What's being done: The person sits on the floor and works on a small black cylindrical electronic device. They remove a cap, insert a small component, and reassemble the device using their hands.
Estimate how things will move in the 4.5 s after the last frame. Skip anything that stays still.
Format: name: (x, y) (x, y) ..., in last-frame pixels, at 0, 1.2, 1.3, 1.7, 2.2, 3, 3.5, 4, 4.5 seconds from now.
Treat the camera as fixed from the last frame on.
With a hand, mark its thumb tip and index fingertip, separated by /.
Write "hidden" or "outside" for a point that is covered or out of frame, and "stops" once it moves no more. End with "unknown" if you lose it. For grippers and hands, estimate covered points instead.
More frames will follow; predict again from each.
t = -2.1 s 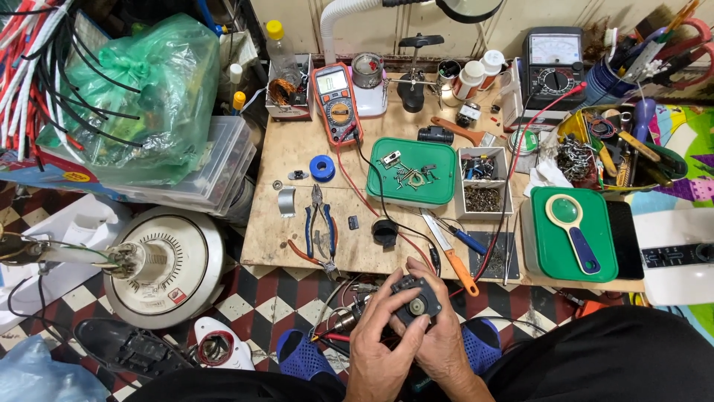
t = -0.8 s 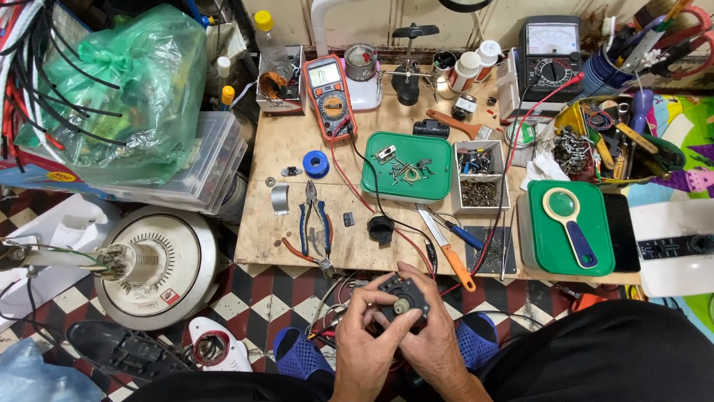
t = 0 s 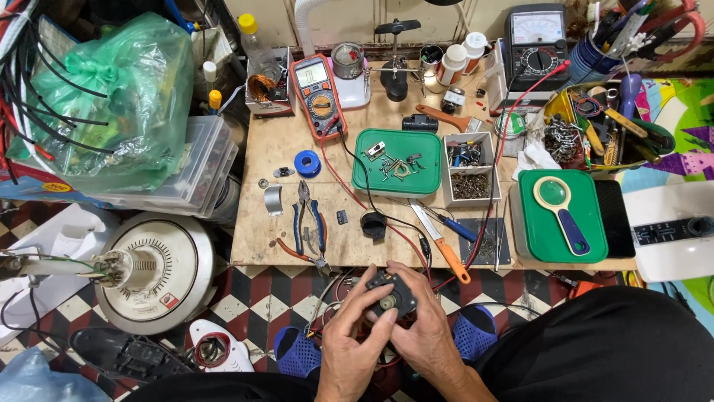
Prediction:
black cylindrical device housing: (393, 295) (384, 296) (384, 294) (386, 295) (381, 299) (374, 302) (371, 303) (366, 304) (405, 275)
small beige round insert: (388, 301) (376, 304) (377, 301) (376, 300) (371, 304) (366, 305) (363, 305) hidden hidden
left hand: (393, 315)/(392, 285) (384, 311)/(375, 290) (383, 309)/(372, 296) (376, 308)/(378, 292) (366, 313)/(367, 300) (359, 303)/(346, 323) (357, 289)/(342, 327) (347, 303)/(336, 326) (331, 316)/(355, 324)
right hand: (373, 314)/(390, 268) (389, 313)/(389, 271) (389, 309)/(390, 270) (389, 308)/(391, 268) (393, 319)/(383, 274) (392, 324)/(382, 276) (387, 325)/(379, 274) (379, 328)/(375, 278) (385, 285)/(395, 269)

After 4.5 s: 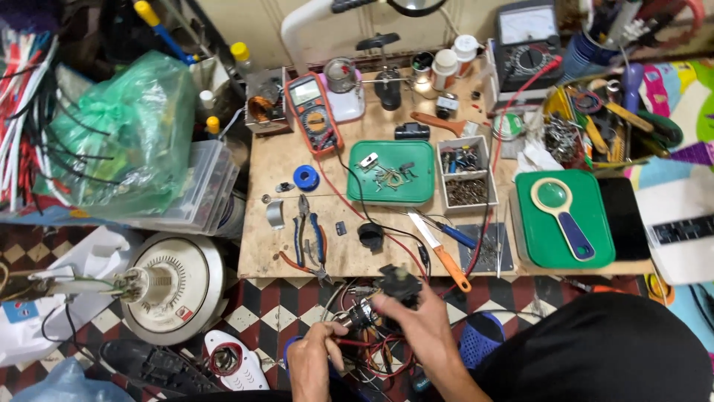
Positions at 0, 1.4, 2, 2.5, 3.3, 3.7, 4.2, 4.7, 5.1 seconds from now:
black cylindrical device housing: (399, 287) (342, 255) stops
left hand: (325, 330)/(350, 338) (374, 297)/(380, 293) (368, 284)/(372, 287) (355, 301)/(359, 289) (350, 297)/(355, 281) (352, 294)/(355, 281) (359, 292)/(360, 280) (355, 284)/(359, 280) (348, 292)/(349, 282)
right hand: (374, 299)/(389, 282) (331, 271)/(349, 235) (379, 287)/(369, 285) (369, 290)/(364, 292) (365, 277)/(363, 274) (371, 271)/(366, 266) (370, 269)/(368, 273) (372, 268)/(370, 271) (378, 251)/(380, 275)

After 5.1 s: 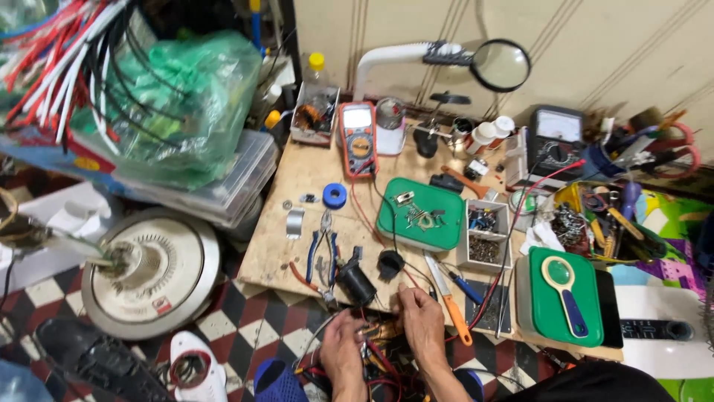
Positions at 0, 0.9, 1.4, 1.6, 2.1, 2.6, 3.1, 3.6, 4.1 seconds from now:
black and cream round cap: (389, 265) (390, 322) (380, 318) (389, 315) (393, 311) (393, 312) (395, 316) (399, 297) (392, 270)
left hand: (350, 321)/(349, 311) (389, 312)/(394, 302) (370, 311)/(380, 304) (387, 314)/(389, 303) (394, 325)/(384, 296) (393, 327)/(384, 298) (382, 318)/(388, 305) (363, 303)/(363, 292) (349, 317)/(348, 303)
right hand: (400, 286)/(398, 310) (395, 323)/(388, 326) (395, 319)/(388, 315) (410, 312)/(401, 306) (403, 326)/(406, 299) (402, 329)/(407, 300) (396, 334)/(409, 300) (402, 310)/(415, 288) (395, 279)/(408, 264)

